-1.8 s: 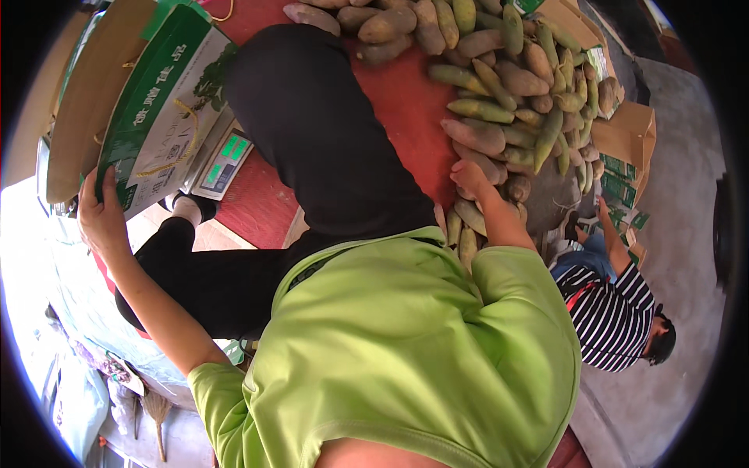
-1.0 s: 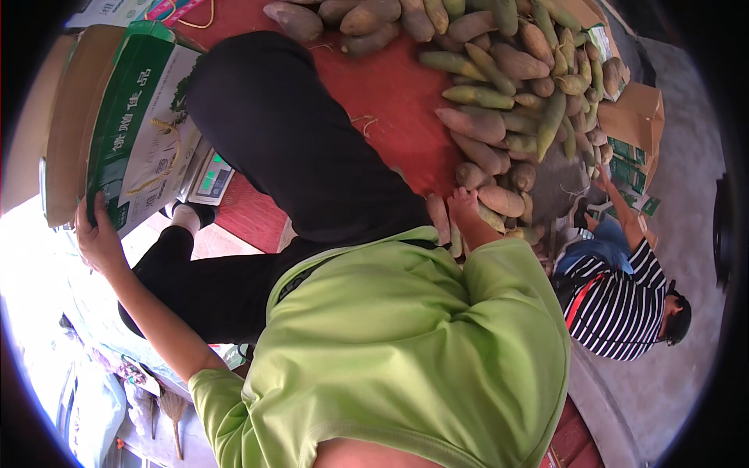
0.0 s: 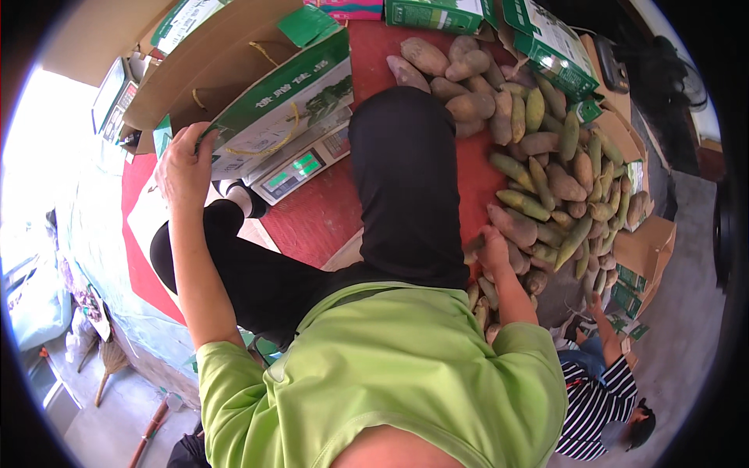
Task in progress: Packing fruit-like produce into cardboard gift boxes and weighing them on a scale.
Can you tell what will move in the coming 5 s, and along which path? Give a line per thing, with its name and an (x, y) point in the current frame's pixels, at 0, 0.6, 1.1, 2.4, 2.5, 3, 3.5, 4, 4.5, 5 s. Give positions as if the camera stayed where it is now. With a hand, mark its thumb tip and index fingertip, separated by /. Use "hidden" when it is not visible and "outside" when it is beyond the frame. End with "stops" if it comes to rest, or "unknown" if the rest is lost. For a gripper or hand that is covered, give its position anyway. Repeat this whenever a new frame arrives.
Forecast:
open green and white gift box: (246, 99) (244, 97) (243, 95) (256, 84) (260, 84) (263, 82) (263, 85) (261, 84) (246, 79) (239, 85)
long pale green radish: (474, 246) outside hidden hidden hidden hidden hidden hidden hidden hidden
slender olive green radish: (541, 184) (541, 184) (541, 184) (541, 184) (541, 184) (529, 184) (517, 184) (522, 199) (517, 170) (463, 10)
right hand: (480, 248)/(481, 233) outside (337, 15)/outside (507, 193)/(514, 184) (517, 188)/(525, 177) (524, 180)/(538, 161) (524, 182)/(525, 181) (516, 200)/(516, 190) (518, 172)/(528, 160) (498, 19)/outside

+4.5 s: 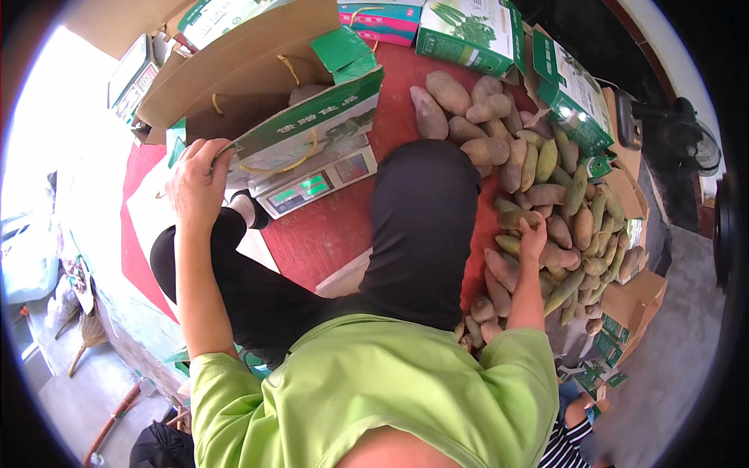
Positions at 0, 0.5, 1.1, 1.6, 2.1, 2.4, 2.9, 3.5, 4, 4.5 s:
open green and white gift box: (269, 99) (266, 103) (263, 102) (280, 101) (279, 100) (279, 104) (288, 106) (271, 98) (263, 100) (256, 103)
slender olive green radish: (518, 219) (505, 76) hidden hidden hidden hidden hidden hidden hidden hidden
long pinkish brown radish: (514, 165) (514, 165) (514, 165) (514, 165) (514, 165) (514, 165) (514, 164) (513, 169) (509, 125) (284, 54)
left hand: (228, 152)/(225, 147) (230, 149)/(226, 145) (227, 149)/(222, 143) (221, 146)/(218, 138) (213, 146)/(211, 138) (212, 148)/(209, 139) (210, 148)/(208, 138) (224, 153)/(224, 146) (234, 172)/(231, 162) (234, 166)/(230, 161)
right hand: (519, 220)/(531, 210) (535, 90)/(550, 66) (460, 139)/(461, 129) (463, 237)/(468, 233) (483, 220)/(489, 216) (501, 200)/(505, 201) (509, 176)/(511, 185) (511, 176)/(517, 186) (521, 150)/(532, 148) (331, 67)/(339, 17)

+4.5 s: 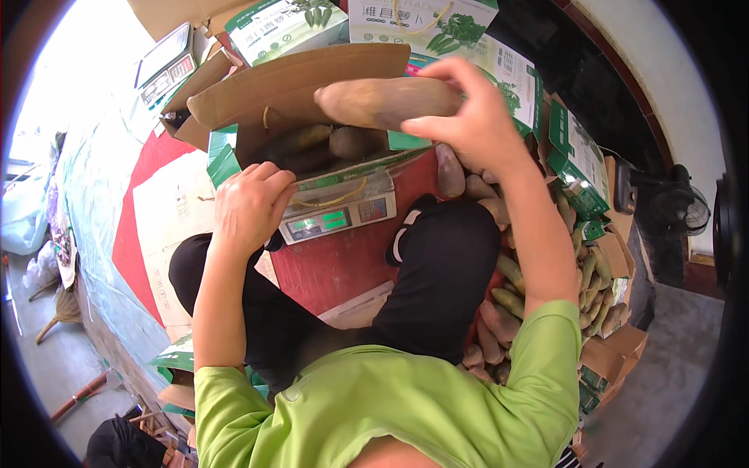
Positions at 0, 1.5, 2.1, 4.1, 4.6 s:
open green and white gift box: (316, 131) (340, 138) (340, 138) (315, 136) (313, 135)
yellowish brown radish: (532, 228) (532, 228) (519, 224) (483, 115) (352, 135)
left hand: (291, 188)/(287, 182) (256, 162)/(258, 148) (246, 161)/(249, 149) (297, 193)/(283, 183) (292, 182)/(281, 173)
right hand: (414, 124)/(428, 80) (476, 290)/(478, 290) (519, 227)/(532, 217) (516, 139)/(535, 102) (367, 116)/(349, 88)

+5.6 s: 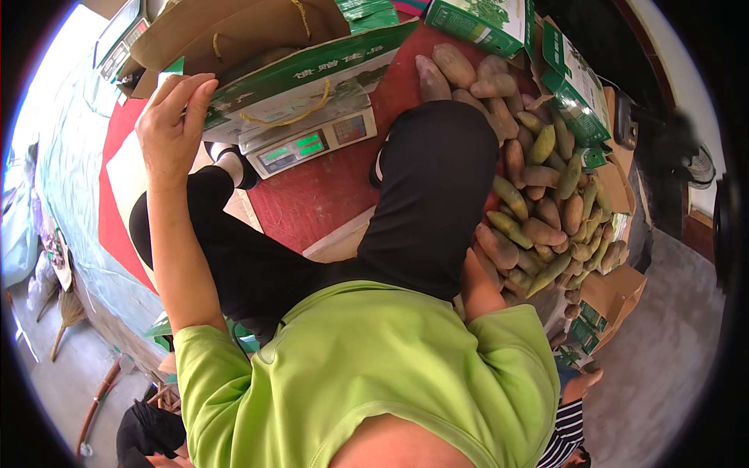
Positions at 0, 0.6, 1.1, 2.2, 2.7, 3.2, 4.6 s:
curved green radish: (509, 197) (509, 197) (509, 197) (500, 196) (502, 206) hidden (249, 69)
left hand: (213, 82)/(209, 77) (180, 90)/(185, 81) (173, 87)/(179, 81) (172, 81)/(177, 77) (175, 84)/(174, 83) (169, 79)/(171, 77) (150, 88)/(158, 88)
right hand: (464, 190)/(460, 185) (421, 210)/(422, 207) (457, 209)/(458, 207) (494, 199)/(498, 186) (489, 209)/(491, 193) (465, 195)/(466, 179) outside

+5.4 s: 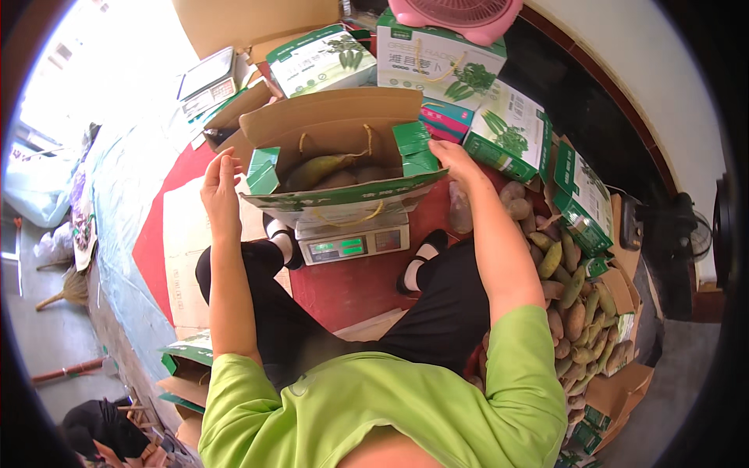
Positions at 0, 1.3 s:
left hand: (227, 157)/(235, 152) (258, 167)/(264, 177)

